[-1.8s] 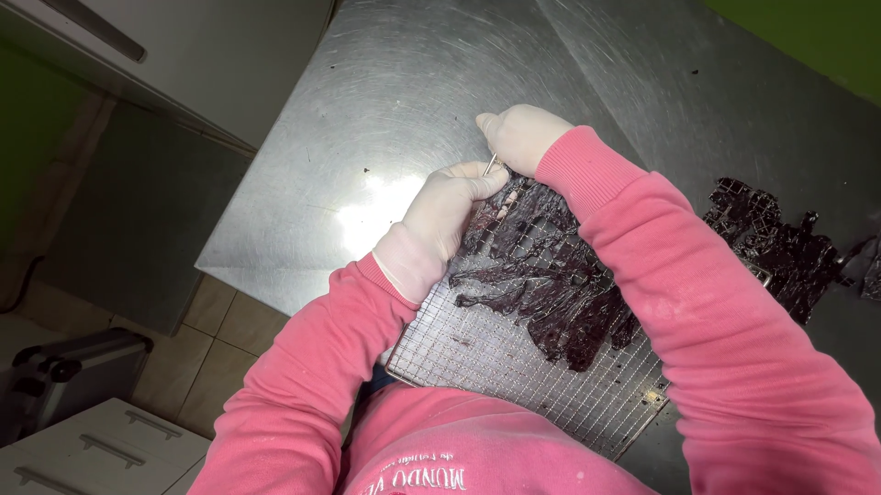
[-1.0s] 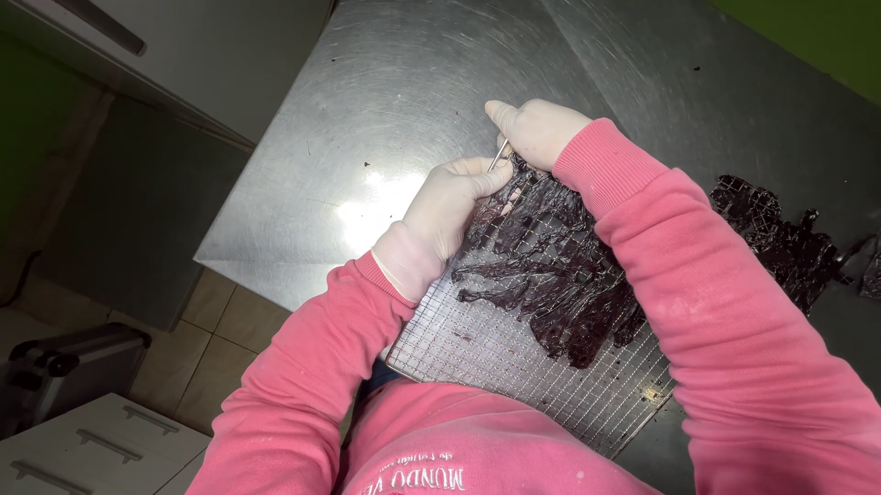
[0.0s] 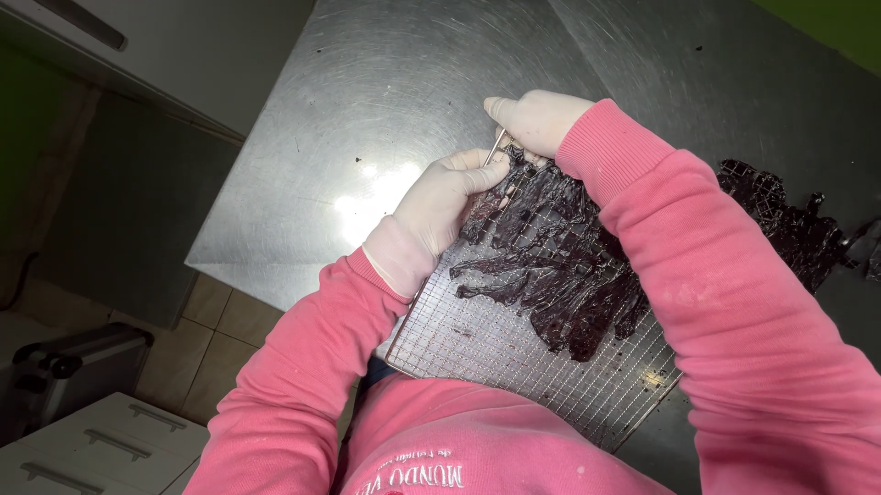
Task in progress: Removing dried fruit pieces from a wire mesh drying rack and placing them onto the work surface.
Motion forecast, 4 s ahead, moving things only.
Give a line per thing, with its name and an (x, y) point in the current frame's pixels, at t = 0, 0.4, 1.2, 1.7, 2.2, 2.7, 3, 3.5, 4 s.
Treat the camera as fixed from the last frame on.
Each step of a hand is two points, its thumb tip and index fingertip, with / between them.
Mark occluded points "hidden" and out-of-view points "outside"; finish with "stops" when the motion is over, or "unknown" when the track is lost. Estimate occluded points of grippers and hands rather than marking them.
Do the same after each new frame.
left hand: (502, 162)/(514, 162) (502, 162)/(512, 163) (496, 163)/(509, 157) (493, 159)/(512, 164) (496, 159)/(511, 162) (472, 186)/(490, 198) (466, 189)/(482, 206) (460, 197)/(479, 205) (459, 205)/(469, 210)
right hand: (488, 102)/(507, 157) (486, 103)/(502, 155) (480, 103)/(508, 160) (473, 109)/(491, 161) (474, 115)/(495, 151) (474, 114)/(498, 141) stops

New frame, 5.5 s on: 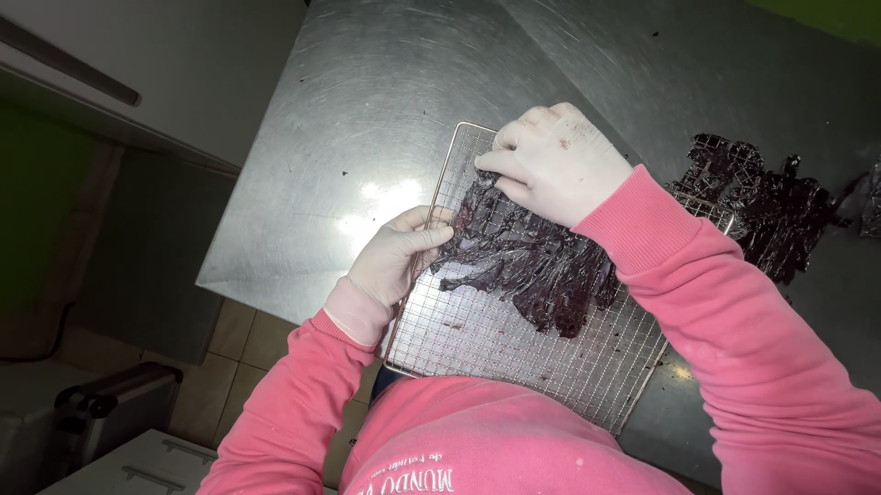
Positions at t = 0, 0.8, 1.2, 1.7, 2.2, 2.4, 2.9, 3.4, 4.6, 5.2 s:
dark red dried fruit strip: (469, 209) (448, 212) (470, 238) (576, 253) (610, 260) (602, 248) (586, 221) (583, 248) (571, 254) (574, 242)
left hand: (447, 230)/(452, 215) (450, 226)/(453, 209) (444, 219)/(452, 207) (435, 202)/(447, 207) (431, 201)/(445, 208) (425, 200)/(441, 206) (434, 223)/(417, 222) (481, 225)/(473, 201) (551, 259)/(556, 254) (511, 224)/(516, 218)
right hand: (499, 179)/(483, 161) (439, 197)/(442, 168) (472, 200)/(467, 182) (608, 220)/(634, 210) (648, 222)/(678, 227) (648, 229)/(665, 204) (616, 257)/(624, 258) (603, 289)/(614, 293) (602, 284)/(641, 285) (610, 278)/(629, 266)

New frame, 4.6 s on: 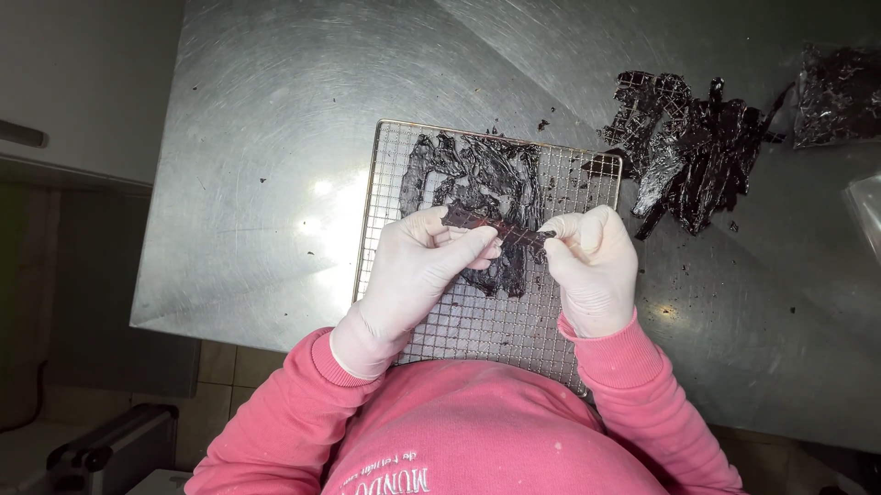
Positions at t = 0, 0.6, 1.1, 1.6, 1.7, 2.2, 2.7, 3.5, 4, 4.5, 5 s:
wire mesh drying rack: (485, 256) (485, 256) (485, 256) (485, 256) (485, 256) (485, 256) (484, 264) (480, 271) (486, 281) (488, 270) (486, 272)
dark red dried fruit strip: (497, 228) (494, 217) (499, 207) (530, 234) (531, 236) (682, 254) (760, 304) (737, 305) stops
left hand: (485, 233)/(492, 227) (442, 204)/(448, 196) (440, 201)/(447, 197) (475, 260)/(478, 238) (475, 260)/(478, 239) (386, 236)/(377, 197) (385, 202)/(362, 166) (386, 167)/(397, 166) (398, 177)/(413, 179) (396, 169)/(412, 170) (393, 164)/(418, 164)
right hand: (548, 246)/(584, 241) (554, 239)/(569, 224) (555, 235)/(549, 213) (575, 230)/(571, 221) (574, 233)/(573, 228) (744, 273)/(737, 260) (771, 265)/(768, 249) (424, 161)/(408, 149) (427, 149)/(422, 142) (426, 136)/(427, 136) (424, 135)/(416, 142)

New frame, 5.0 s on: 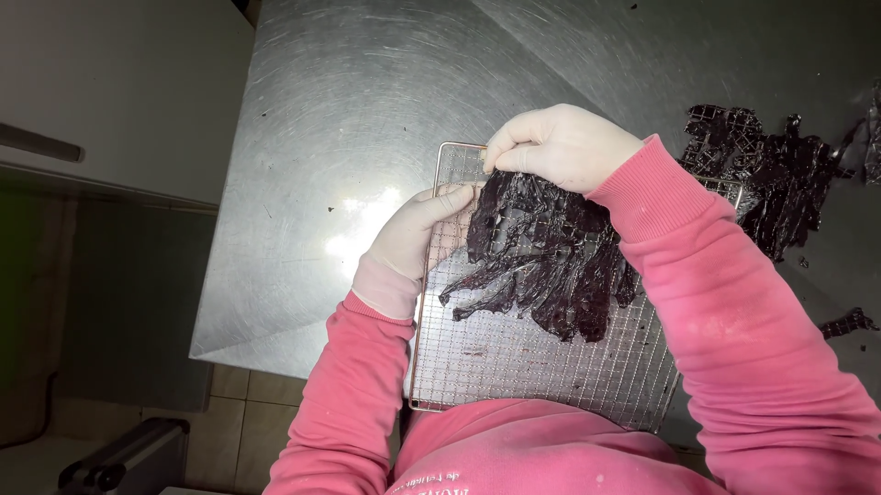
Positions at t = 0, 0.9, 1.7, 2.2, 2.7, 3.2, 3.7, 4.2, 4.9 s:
wire mesh drying rack: (559, 294) (565, 292) (574, 291) stops
left hand: (464, 188)/(486, 188) (468, 206)/(514, 181) (464, 221)/(515, 193) (463, 224)/(510, 199) (463, 219)/(511, 204) (463, 218)/(513, 198) (462, 203)/(508, 208) (460, 212)/(508, 211) (474, 199)/(516, 206)
right hand: (498, 160)/(487, 167) (511, 153)/(491, 153) (530, 158)/(522, 165) (530, 160)/(519, 162) (530, 162)/(528, 177) (526, 162)/(522, 167) (529, 158)/(514, 155) (559, 194)/(565, 192) (554, 201)/(561, 188)

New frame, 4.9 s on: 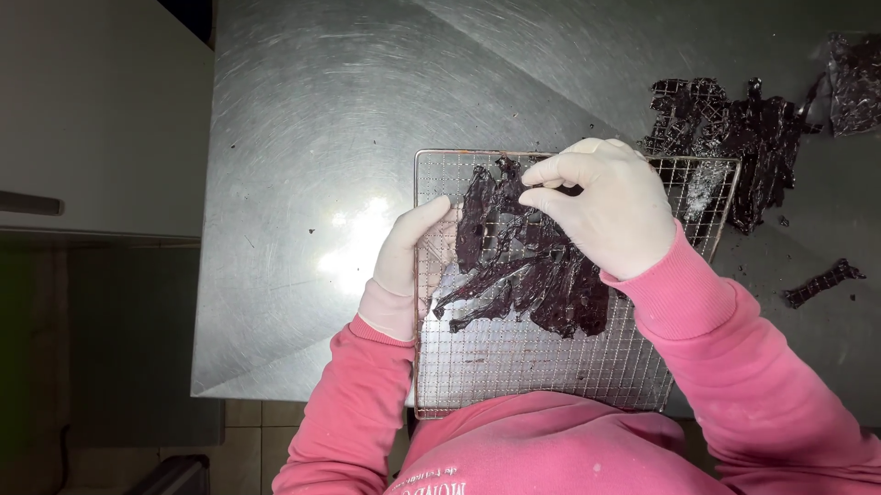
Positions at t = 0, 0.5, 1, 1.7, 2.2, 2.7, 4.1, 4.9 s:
left hand: (445, 202)/(488, 204) (443, 195)/(463, 206) (441, 192)/(461, 204) (441, 197)/(454, 207) (442, 201)/(460, 197) (441, 199)/(461, 195) (436, 199)/(463, 200) (440, 203)/(467, 200)
right hand: (524, 195)/(530, 181) (523, 203)/(528, 177) (514, 218)/(514, 186) (482, 259)/(486, 251) (481, 260)/(485, 258) (473, 261)/(486, 251) (457, 264)/(482, 251) (469, 249)/(490, 250)

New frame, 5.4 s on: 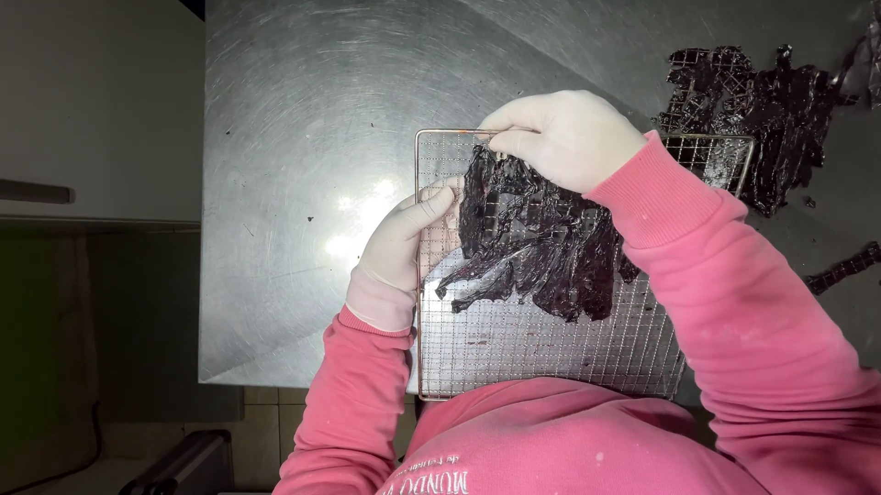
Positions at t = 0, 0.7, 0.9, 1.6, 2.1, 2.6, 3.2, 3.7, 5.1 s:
left hand: (445, 191)/(478, 179) (446, 192)/(477, 181) (445, 196)/(480, 182) (448, 196)/(483, 187) (446, 196)/(477, 189) (443, 198)/(468, 197) (442, 200)/(474, 190) stops
right hand: (492, 140)/(484, 130) (491, 137)/(493, 144) (492, 148)/(499, 155) (493, 133)/(491, 149) (473, 134)/(485, 156) (473, 150)/(497, 167) (467, 145)/(496, 174) (473, 156)/(483, 176) (459, 142)/(490, 169)

